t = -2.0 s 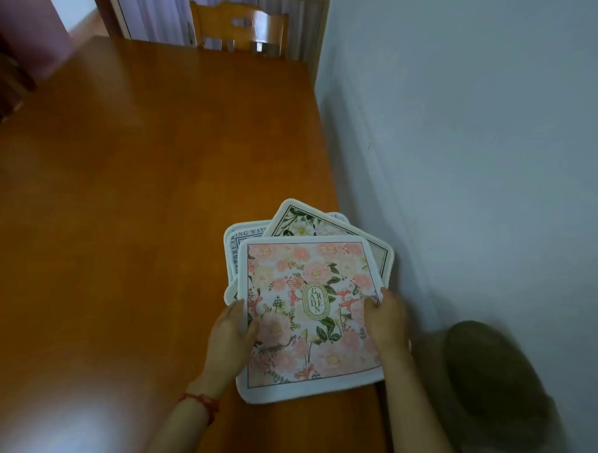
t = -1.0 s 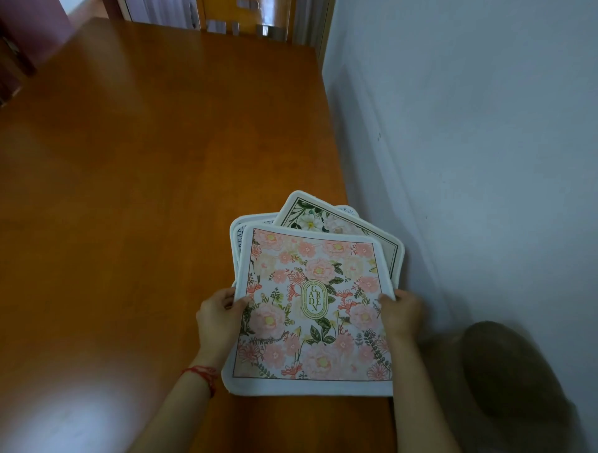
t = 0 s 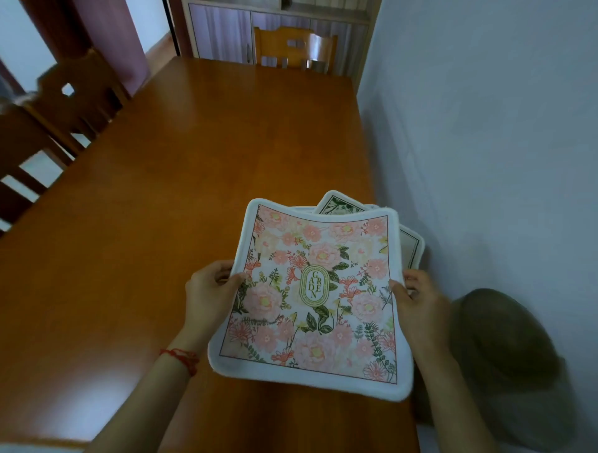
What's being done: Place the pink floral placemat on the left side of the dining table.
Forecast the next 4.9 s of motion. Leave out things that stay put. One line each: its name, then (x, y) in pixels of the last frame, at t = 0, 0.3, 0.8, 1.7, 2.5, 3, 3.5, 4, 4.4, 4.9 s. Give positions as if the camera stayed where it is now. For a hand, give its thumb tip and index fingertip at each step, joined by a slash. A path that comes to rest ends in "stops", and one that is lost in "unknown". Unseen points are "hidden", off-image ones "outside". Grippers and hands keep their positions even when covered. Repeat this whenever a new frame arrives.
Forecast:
pink floral placemat: (314, 287) (305, 320) (241, 419) outside hidden hidden hidden hidden outside outside
left hand: (242, 270)/(239, 260) (216, 305)/(212, 293) (96, 440)/(93, 414) unknown
right hand: (391, 282)/(396, 274) (393, 301)/(399, 288) (357, 358)/(364, 340) outside unknown

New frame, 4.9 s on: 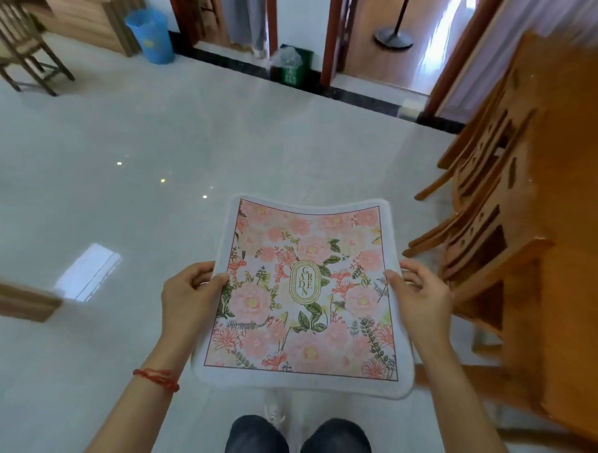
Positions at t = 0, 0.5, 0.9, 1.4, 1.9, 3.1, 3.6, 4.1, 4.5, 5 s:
pink floral placemat: (306, 283) (368, 206) (403, 155) (433, 115) (486, 115) outside outside outside outside outside
left hand: (225, 272)/(226, 264) (307, 183)/(307, 178) (351, 129)/(354, 125) (393, 83)/(396, 78) (455, 74)/(459, 71) outside outside outside outside outside
right hand: (387, 270)/(396, 262) (440, 206)/(447, 201) (471, 157)/(478, 155) (499, 131)/(507, 132) (550, 147)/(561, 147) outside outside outside outside outside

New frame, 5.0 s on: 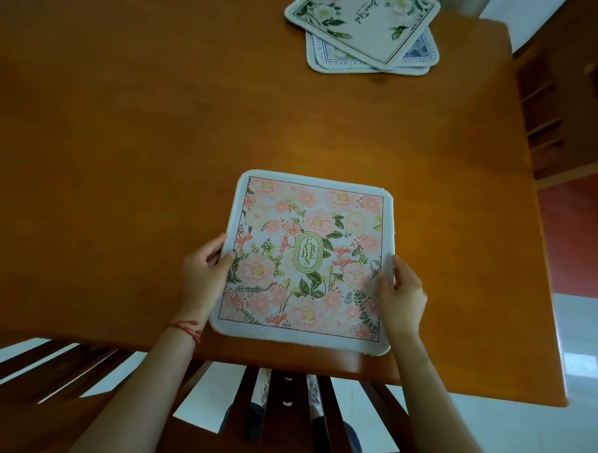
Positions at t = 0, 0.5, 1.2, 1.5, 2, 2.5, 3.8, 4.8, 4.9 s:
pink floral placemat: (307, 253) (308, 241) (303, 241) (303, 243) (303, 246) (303, 246) hidden hidden hidden
left hand: (233, 253)/(227, 231) (232, 243)/(228, 221) (229, 242)/(226, 219) (242, 245)/(237, 224) (300, 278)/(294, 242) (395, 345)/(381, 290) outside outside outside
right hand: (382, 270)/(388, 255) (384, 261)/(390, 242) (378, 263)/(385, 243) (381, 264)/(387, 249) (387, 294)/(407, 274) (487, 379)/(506, 355) outside outside outside

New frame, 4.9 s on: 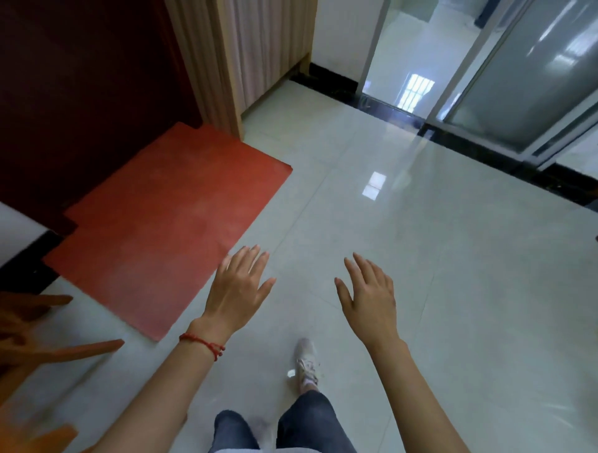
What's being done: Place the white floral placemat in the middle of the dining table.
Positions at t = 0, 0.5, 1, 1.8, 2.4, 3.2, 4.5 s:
left hand: (273, 267)/(260, 261) (250, 192)/(235, 194) (177, 157)/(165, 164) (33, 115)/(28, 138) outside outside outside
right hand: (340, 272)/(347, 264) (306, 182)/(310, 173) (224, 138)/(228, 134) (75, 95)/(73, 92) outside outside outside

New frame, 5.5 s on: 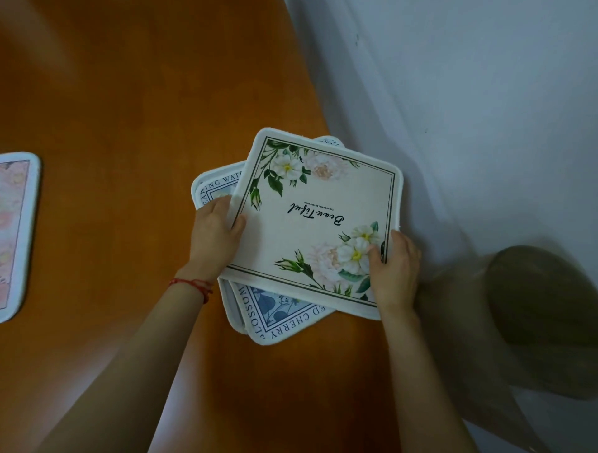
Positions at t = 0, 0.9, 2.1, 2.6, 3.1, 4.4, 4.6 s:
white floral placemat with 'Beautiful' lettering: (314, 216) (312, 224) (262, 276) (218, 360) outside hidden hidden
left hand: (241, 215)/(233, 200) (233, 204)/(227, 197) (163, 266)/(152, 253) (71, 398)/(57, 377) outside unknown
right hand: (373, 245)/(391, 230) (379, 244)/(386, 228) (351, 278)/(355, 262) (336, 337)/(336, 316) (291, 438)/(289, 408) unknown

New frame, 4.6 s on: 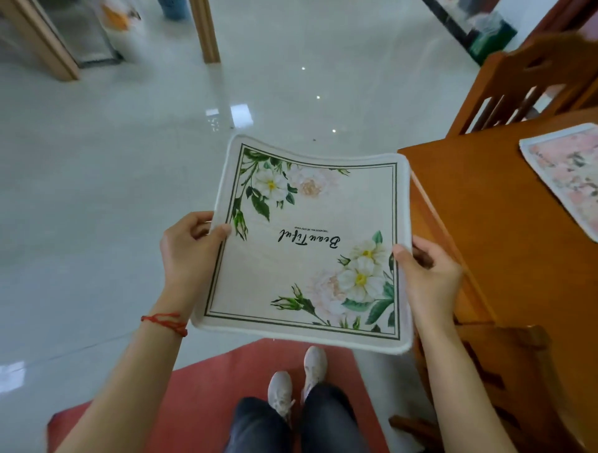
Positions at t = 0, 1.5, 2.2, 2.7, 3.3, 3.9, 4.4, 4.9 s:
white floral placemat with 'Beautiful' lettering: (308, 239) (219, 38) outside outside outside outside outside outside
left hand: (227, 223)/(222, 214) (167, 28)/(164, 20) outside outside outside outside outside outside
right hand: (397, 246)/(402, 233) (275, 44)/(278, 40) (334, 8)/(339, 5) (368, 8)/(376, 11) (430, 12)/(436, 17) (498, 4)/(502, 9) outside outside

